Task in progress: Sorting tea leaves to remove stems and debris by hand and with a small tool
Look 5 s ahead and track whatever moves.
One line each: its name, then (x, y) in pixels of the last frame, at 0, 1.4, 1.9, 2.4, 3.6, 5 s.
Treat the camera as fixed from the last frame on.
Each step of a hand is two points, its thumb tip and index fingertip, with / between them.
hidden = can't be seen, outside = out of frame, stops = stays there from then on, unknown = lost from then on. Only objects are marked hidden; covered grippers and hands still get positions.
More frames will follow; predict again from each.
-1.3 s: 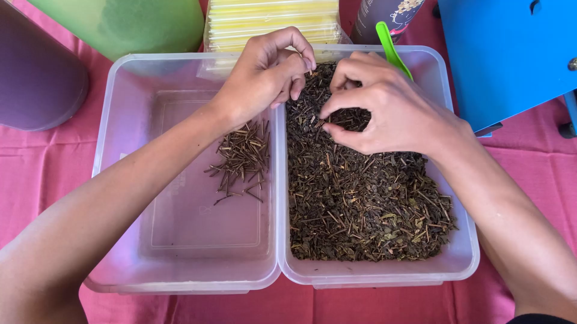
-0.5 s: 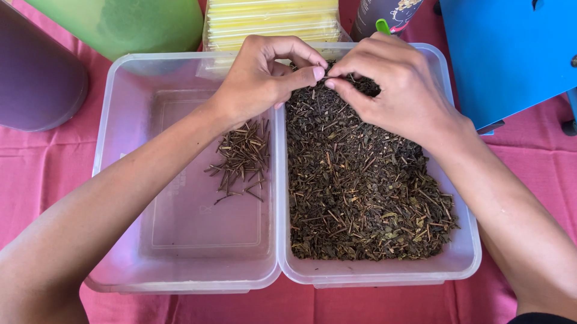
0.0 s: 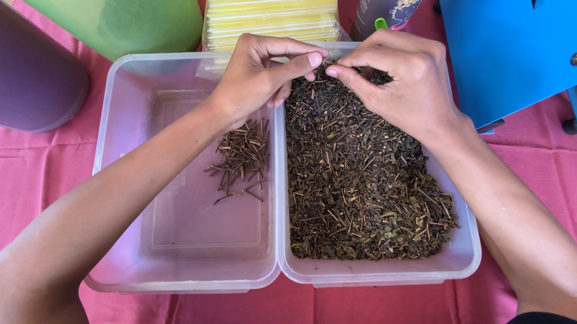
small bunch of tea stems: (325, 61) (319, 68) (318, 72) (317, 73) (325, 82) (323, 77)
left hand: (319, 60)/(329, 55) (323, 76)/(327, 68) (326, 84)/(329, 72) (325, 82)/(328, 71) (327, 93)/(334, 73) (326, 87)/(328, 79)
right hand: (329, 66)/(338, 64) (386, 44)/(361, 40) (352, 72)/(348, 67) (355, 73)/(344, 70) (336, 90)/(326, 77) (328, 72)/(326, 73)

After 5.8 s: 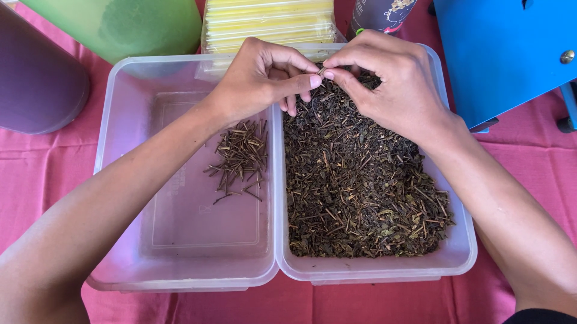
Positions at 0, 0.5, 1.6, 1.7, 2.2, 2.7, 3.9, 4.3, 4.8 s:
small bunch of tea stems: (320, 73) (313, 59) (316, 62) (317, 61) (318, 74) (320, 85) stops
left hand: (323, 83)/(324, 80) (317, 69)/(313, 72) (319, 71)/(315, 74) (319, 71)/(315, 75) (322, 83)/(314, 87) (321, 92)/(316, 93) (324, 94)/(323, 96) (327, 94)/(327, 96) (326, 94)/(323, 92)
right hand: (325, 68)/(326, 65) (323, 80)/(331, 77) (327, 70)/(324, 64) (325, 74)/(330, 60) (333, 61)/(335, 57) (327, 80)/(323, 80) (328, 87)/(319, 88) (328, 85)/(321, 89) (370, 37)/(390, 34)

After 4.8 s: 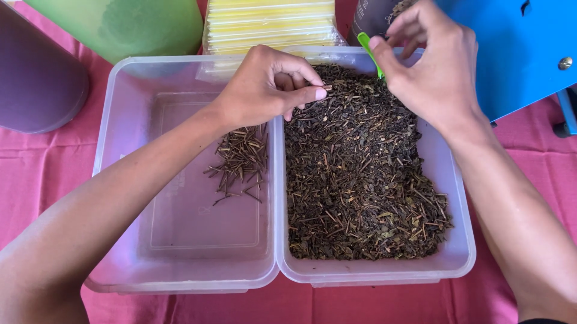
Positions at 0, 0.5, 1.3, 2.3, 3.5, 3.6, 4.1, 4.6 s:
green plastic spoon: (376, 59) (376, 70) (376, 77) (395, 88) (394, 43) (397, 42) (380, 77) (378, 70)
small bunch of tea stems: (325, 87) (326, 86) (325, 86) (326, 86) (320, 67) (321, 69) (323, 72) (322, 73)
left hand: (328, 96)/(325, 94) (328, 94)/(323, 94) (328, 92)/(322, 95) (327, 92)/(321, 96) (322, 74)/(311, 83) (324, 76)/(313, 86) (325, 80)/(317, 87) (325, 81)/(317, 89)
right hand: (371, 40)/(391, 37) (374, 72)/(379, 61) (378, 84)/(368, 64) (378, 102)/(380, 73) (389, 29)/(416, 28) (397, 24)/(410, 22) (376, 75)/(364, 19) (337, 115)/(332, 97)

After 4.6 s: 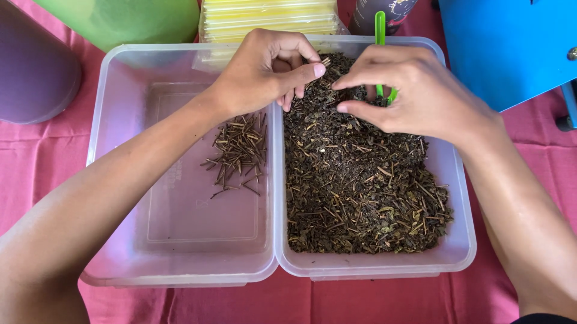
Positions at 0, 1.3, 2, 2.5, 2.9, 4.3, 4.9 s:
right hand: (338, 107)/(333, 88) (331, 97)/(322, 82) (342, 67)/(351, 61) (346, 62)/(352, 61) (342, 71)/(344, 71) (342, 80)/(340, 81) (342, 76)/(338, 78)

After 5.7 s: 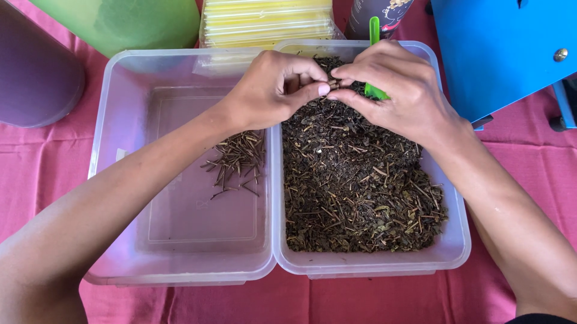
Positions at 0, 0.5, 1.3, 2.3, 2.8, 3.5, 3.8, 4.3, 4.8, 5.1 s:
small bunch of tea stems: (331, 84) (328, 83) (322, 58) (334, 80) (336, 80) (330, 86) (335, 84) (265, 79) (226, 103) hidden
left hand: (328, 93)/(329, 95) (330, 89)/(335, 89) (323, 64)/(318, 67) (333, 85)/(336, 80) (337, 85)/(338, 84) (333, 94)/(336, 97) (335, 93)/(338, 86) (280, 53)/(262, 55) (275, 50)/(281, 62) (311, 105)/(325, 96)
right hand: (327, 96)/(336, 75) (334, 82)/(333, 82) (342, 81)/(335, 77) (340, 81)/(343, 83) (340, 79)/(344, 81) (337, 92)/(329, 86) (339, 88)/(337, 88) (275, 78)/(273, 78) (263, 89)/(254, 85) (345, 109)/(348, 106)

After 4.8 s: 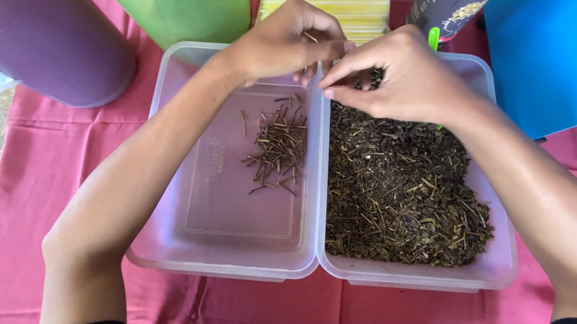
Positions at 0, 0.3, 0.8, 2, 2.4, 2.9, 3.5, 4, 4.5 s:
short brown tea stem: hidden hidden hidden hidden (415, 84) (402, 76) (402, 76) (401, 82) (400, 71)
left hand: (342, 53)/(345, 65) (368, 110)/(383, 102) (397, 109)/(405, 104) (388, 102)/(401, 96) (389, 80)/(401, 70) (400, 86)/(396, 89) (398, 81)/(392, 93) (398, 83)/(397, 90) (396, 75)/(386, 86)
right hand: (327, 90)/(319, 85) (403, 117)/(405, 114) (415, 112)/(410, 109) (405, 143)/(404, 111) (425, 82)/(412, 76) (406, 76)/(407, 67) (407, 83)/(407, 68) (401, 89)/(402, 78) (405, 73)/(413, 69)

